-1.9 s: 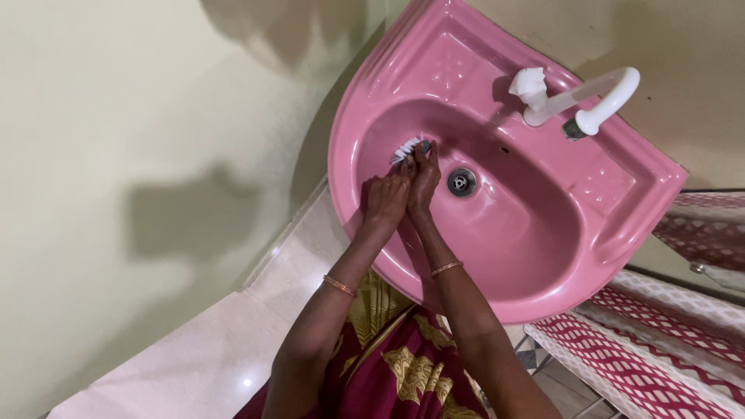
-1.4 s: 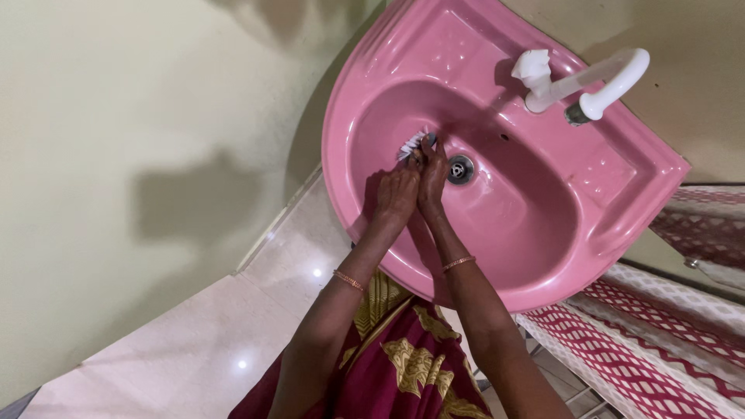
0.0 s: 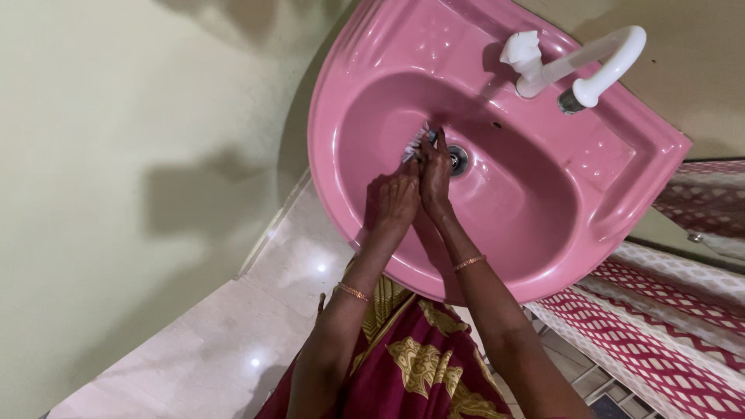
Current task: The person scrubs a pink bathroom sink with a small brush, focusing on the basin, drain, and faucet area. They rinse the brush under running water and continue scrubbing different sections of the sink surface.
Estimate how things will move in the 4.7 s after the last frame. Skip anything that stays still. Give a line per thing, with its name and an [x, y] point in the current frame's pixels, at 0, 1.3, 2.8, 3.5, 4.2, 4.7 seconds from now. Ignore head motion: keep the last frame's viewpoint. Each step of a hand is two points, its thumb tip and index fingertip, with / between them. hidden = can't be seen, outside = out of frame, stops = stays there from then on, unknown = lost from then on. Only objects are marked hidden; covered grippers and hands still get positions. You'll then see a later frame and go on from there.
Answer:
gray scrub brush with white bristles: [409, 166] [419, 177] [399, 210] [437, 215] [445, 205] [466, 214]
left hand: [414, 183]/[410, 164] [409, 188]/[412, 169] [405, 213]/[406, 215] [441, 208]/[440, 211] [441, 197]/[440, 199] [452, 218]/[454, 217]
right hand: [423, 149]/[422, 136] [432, 152]/[436, 139] [423, 178]/[410, 177] [455, 184]/[449, 184] [461, 184]/[451, 176] [472, 165]/[476, 156]

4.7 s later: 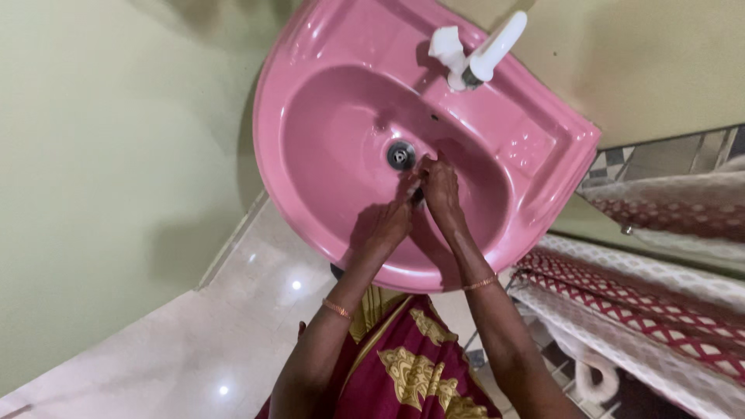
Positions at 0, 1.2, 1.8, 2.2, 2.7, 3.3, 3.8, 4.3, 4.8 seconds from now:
gray scrub brush with white bristles: [411, 203] [410, 211] [409, 209] [407, 208] [410, 208] [400, 216] stops
white faucet knob: [446, 43] [458, 28] [466, 9] [458, 19] [440, 33] stops
left hand: [404, 215]/[406, 214] [419, 222]/[416, 202] [418, 227]/[416, 209] [420, 227]/[417, 209] [416, 216]/[413, 216] [395, 80]/[426, 80] [411, 98]/[421, 106] [413, 112]/[415, 105] [412, 104]/[418, 102]
right hand: [418, 163]/[421, 155] [475, 8]/[456, 14] [465, 19]/[457, 14] [460, 25]/[439, 24] [439, 72]/[435, 65] [416, 95]/[418, 92] [437, 66]/[431, 49] [458, 89]/[454, 78] [426, 88]/[419, 96]

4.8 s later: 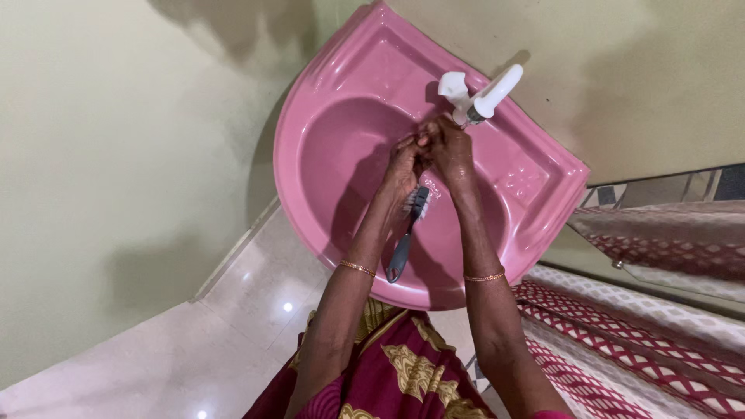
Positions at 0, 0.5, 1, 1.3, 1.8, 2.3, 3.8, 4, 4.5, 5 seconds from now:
gray scrub brush with white bristles: [407, 233] [407, 233] [414, 220] [418, 191] [431, 200] [441, 209] [435, 221] [441, 213] [437, 217] [440, 219]
white faucet knob: [452, 85] [452, 85] [452, 85] [489, 62] [489, 76] [495, 85] hidden hidden hidden hidden
left hand: [423, 136]/[428, 135] [423, 210]/[406, 204] [399, 137]/[393, 139] [468, 82]/[462, 66] [468, 82]/[454, 78] [490, 95]/[462, 97] [424, 226]/[426, 235] [423, 233]/[427, 201] [423, 237]/[416, 216] [424, 238]/[416, 218]
right hand: [438, 123]/[431, 129] [426, 142]/[422, 139] [423, 190]/[420, 193] [394, 213]/[402, 203] [409, 225]/[405, 217] [423, 236]/[424, 217] [422, 208]/[430, 200] [426, 201]/[439, 190] [440, 201]/[427, 214] [450, 204]/[427, 219]

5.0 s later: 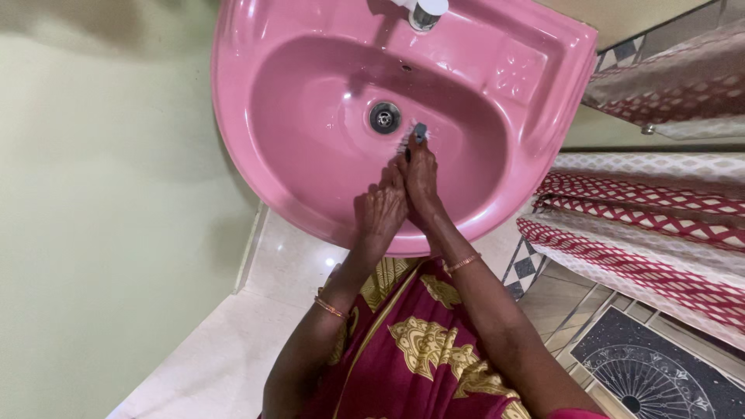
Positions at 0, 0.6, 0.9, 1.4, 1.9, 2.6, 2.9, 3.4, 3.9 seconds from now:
gray scrub brush with white bristles: [404, 172] [413, 168] [407, 172] [408, 178] [416, 183] [358, 203] [359, 192] [338, 182] [324, 157]
left hand: [405, 185]/[389, 166] [406, 191]/[397, 166] [398, 193]/[390, 166] [400, 198]/[398, 179] [408, 201]/[405, 177] [368, 222]/[353, 206] [366, 218]/[362, 219] [337, 199]/[333, 179] [330, 172]/[321, 155]
right hand: [422, 136]/[403, 160] [420, 139]/[416, 147] [411, 141]/[407, 152] [415, 147]/[407, 165] [414, 156]/[411, 163] [353, 191]/[350, 172] [346, 178]/[349, 177] [332, 160]/[338, 157] [327, 137]/[333, 111]

